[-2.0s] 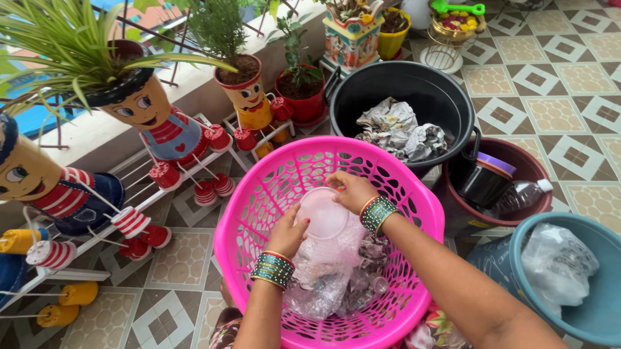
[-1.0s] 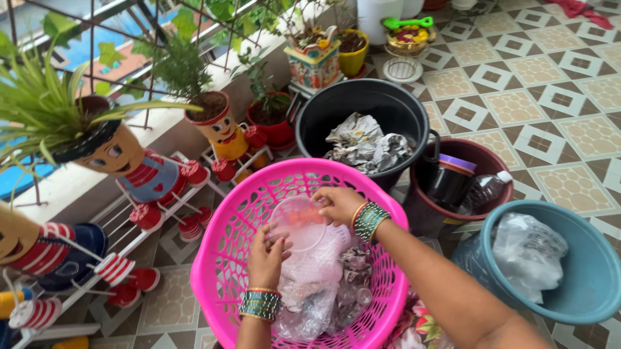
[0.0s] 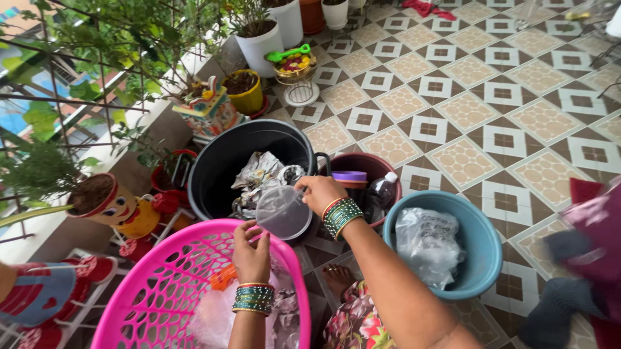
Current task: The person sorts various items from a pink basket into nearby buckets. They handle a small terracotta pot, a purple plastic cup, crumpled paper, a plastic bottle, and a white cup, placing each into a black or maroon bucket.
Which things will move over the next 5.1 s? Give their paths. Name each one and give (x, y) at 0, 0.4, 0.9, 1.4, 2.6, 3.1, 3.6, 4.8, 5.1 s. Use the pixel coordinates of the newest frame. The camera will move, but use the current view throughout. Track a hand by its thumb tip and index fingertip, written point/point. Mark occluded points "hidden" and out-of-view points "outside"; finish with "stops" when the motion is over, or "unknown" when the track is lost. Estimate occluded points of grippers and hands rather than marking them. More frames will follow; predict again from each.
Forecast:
clear round plastic lid: (283, 212) (322, 189) (341, 186) (350, 194) (358, 204) (357, 206) hidden hidden hidden
left hand: (267, 234)/(253, 224) (309, 209)/(297, 198) (329, 204)/(318, 191) (340, 214)/(325, 200) (345, 223)/(333, 209) (346, 223)/(337, 211) (348, 224)/(339, 212) (245, 295)/(233, 267) (214, 315)/(203, 296)
right hand: (303, 200)/(297, 190) (342, 177)/(336, 167) (360, 174)/(359, 168) (371, 181)/(373, 178) (384, 199)/(386, 199) (379, 202)/(384, 201) (377, 198)/(379, 197) (243, 275)/(229, 265) (237, 302)/(224, 295)

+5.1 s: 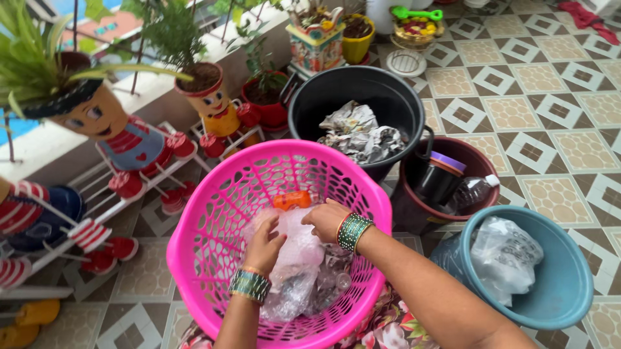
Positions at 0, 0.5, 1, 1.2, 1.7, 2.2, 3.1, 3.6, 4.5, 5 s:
clear round plastic lid: (264, 227) (267, 224) (268, 224) (267, 225) (281, 197) (284, 202) (291, 205) (303, 203) (405, 163) (453, 170)
left hand: (285, 237)/(279, 216) (280, 233)/(275, 218) (272, 237)/(267, 222) (270, 236)/(263, 222) (263, 224)/(242, 207) (263, 221)/(258, 209) (270, 218)/(264, 203) (283, 221)/(277, 201) (388, 180)/(379, 161) (433, 190)/(427, 171)
right hand: (314, 235)/(302, 223) (295, 246)/(284, 241) (297, 249)/(291, 237) (292, 243)/(283, 230) (295, 195)/(292, 189) (301, 195)/(298, 182) (312, 199)/(311, 189) (330, 194)/(328, 186) (436, 160)/(435, 156) (478, 169)/(481, 164)

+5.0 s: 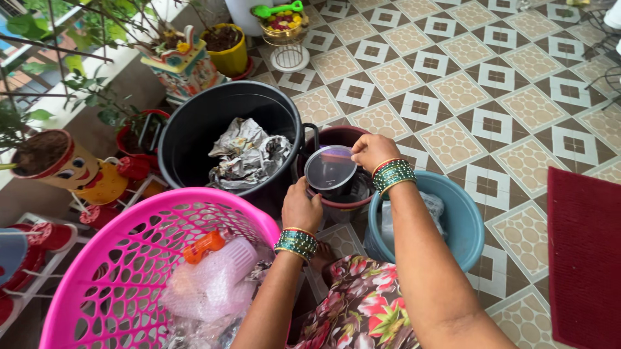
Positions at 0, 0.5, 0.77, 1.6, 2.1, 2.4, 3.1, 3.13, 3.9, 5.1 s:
clear round plastic lid: (331, 168) (343, 171) (342, 175) (342, 189) (342, 199) hidden hidden hidden hidden hidden
bubble wrap sheet: (206, 286) (206, 286) (206, 286) (206, 286) (206, 286) (206, 286) (206, 286) (206, 286) (206, 286) (182, 296)
left hand: (318, 195)/(307, 178) (327, 198)/(319, 183) (323, 200)/(319, 186) (330, 210)/(322, 198) (331, 211)/(323, 189) (331, 210)/(324, 188) (307, 193)/(294, 176) (303, 196)/(290, 178) (203, 314)/(198, 292) (195, 317)/(198, 286)
right hand: (353, 158)/(355, 152) (364, 162)/(365, 160) (367, 167)/(366, 165) (368, 178)/(371, 183) (372, 182)/(374, 184) (372, 180)/(371, 183) (307, 187)/(293, 175) (302, 190)/(287, 177) (212, 295)/(191, 281) (182, 280)/(169, 271)

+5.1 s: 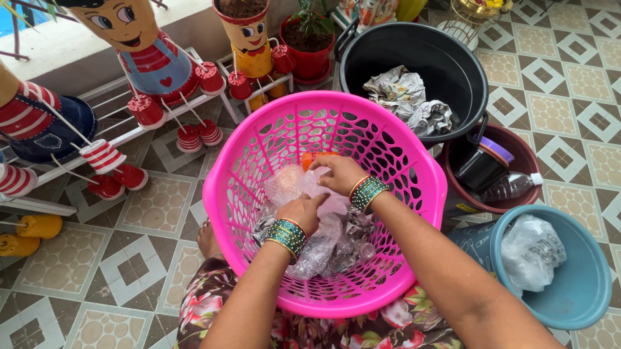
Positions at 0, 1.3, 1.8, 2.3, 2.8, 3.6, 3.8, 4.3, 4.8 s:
small orange bottle: (318, 160) (318, 160) (330, 162) (319, 162) (310, 179) (326, 173) (322, 175) (320, 167) (327, 169)
bubble wrap sheet: (309, 194) (310, 202) (315, 199) (311, 217) (318, 232) stops
left hand: (314, 217)/(327, 194) (300, 209)/(305, 204) (298, 210)/(299, 211) (315, 261)/(310, 250) (311, 218)/(301, 200) (335, 199)/(315, 165) (330, 198)/(311, 162) (330, 189)/(311, 159) (318, 173)/(321, 165)
right hand: (321, 181)/(313, 167) (338, 179)/(337, 182) (343, 173)/(345, 154) (332, 169)/(329, 161) (322, 166)/(322, 155) (330, 166)/(336, 140) (334, 169)/(327, 143) (331, 186)/(323, 147) (332, 198)/(324, 151)

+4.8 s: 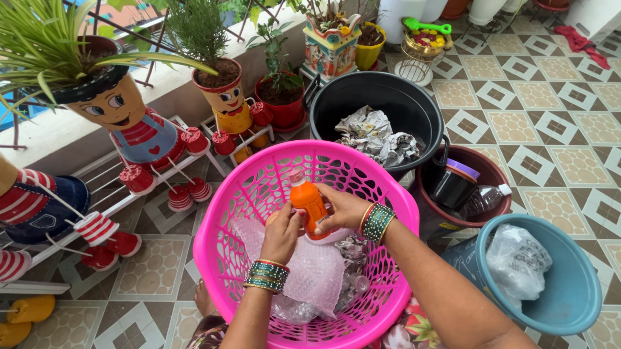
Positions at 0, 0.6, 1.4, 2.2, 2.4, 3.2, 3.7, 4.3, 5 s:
small orange bottle: (309, 206) (306, 203) (314, 192) (320, 197) (332, 202) (456, 176) (568, 156) (570, 147) (551, 139)
stack of purple, terracotta and black pots: (455, 184) (455, 184) (455, 184) (455, 184) (455, 184) (455, 184) (455, 184) (455, 184) (461, 170)
left hand: (301, 211)/(304, 203) (303, 211)/(295, 194) (300, 213)/(299, 191) (310, 217)/(298, 194) (315, 218)/(304, 199) (396, 211)/(387, 179) (481, 200)/(478, 163) (487, 200)/(495, 159) (457, 190)/(470, 165)
right hand: (317, 232)/(304, 189) (312, 232)/(306, 190) (326, 209)/(312, 176) (316, 222)/(313, 186) (321, 228)/(320, 191) (399, 197)/(401, 164) (482, 186)/(486, 156) (494, 178)/(513, 156) (493, 173)/(513, 151)

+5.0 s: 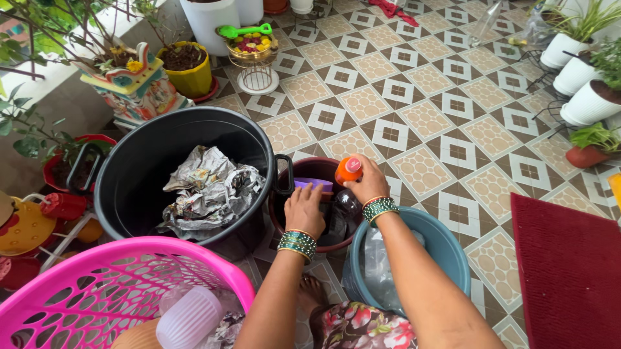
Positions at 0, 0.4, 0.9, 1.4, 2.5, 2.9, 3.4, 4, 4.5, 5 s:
small orange bottle: (348, 172) (335, 169) (339, 187) stops
stack of purple, terracotta and black pots: (314, 192) (314, 194) (313, 193) (318, 196) (313, 217) (322, 221) (319, 210) (317, 216) (318, 222) (314, 222)
clear plastic bottle with white cap: (346, 203) (346, 203) (346, 203) (351, 209) (364, 171) (361, 163) (345, 158) (347, 173) (362, 167) (345, 164)
left hand: (318, 214)/(320, 184) (317, 222)/(318, 196) (316, 223)/(317, 197) (313, 212)/(316, 212) (314, 238)/(313, 232) (322, 230)/(322, 229) (323, 223)/(327, 205) (321, 234)/(317, 211) (342, 246)/(337, 229) (337, 219)/(330, 225)
right hand: (344, 184)/(353, 154) (335, 182)/(346, 155) (349, 192)/(357, 171) (360, 207)/(360, 196) (384, 155)/(386, 141) (381, 151)/(383, 136) (369, 149)/(371, 133) (384, 177)/(394, 155) (401, 155)/(405, 143) (377, 156)/(378, 140)

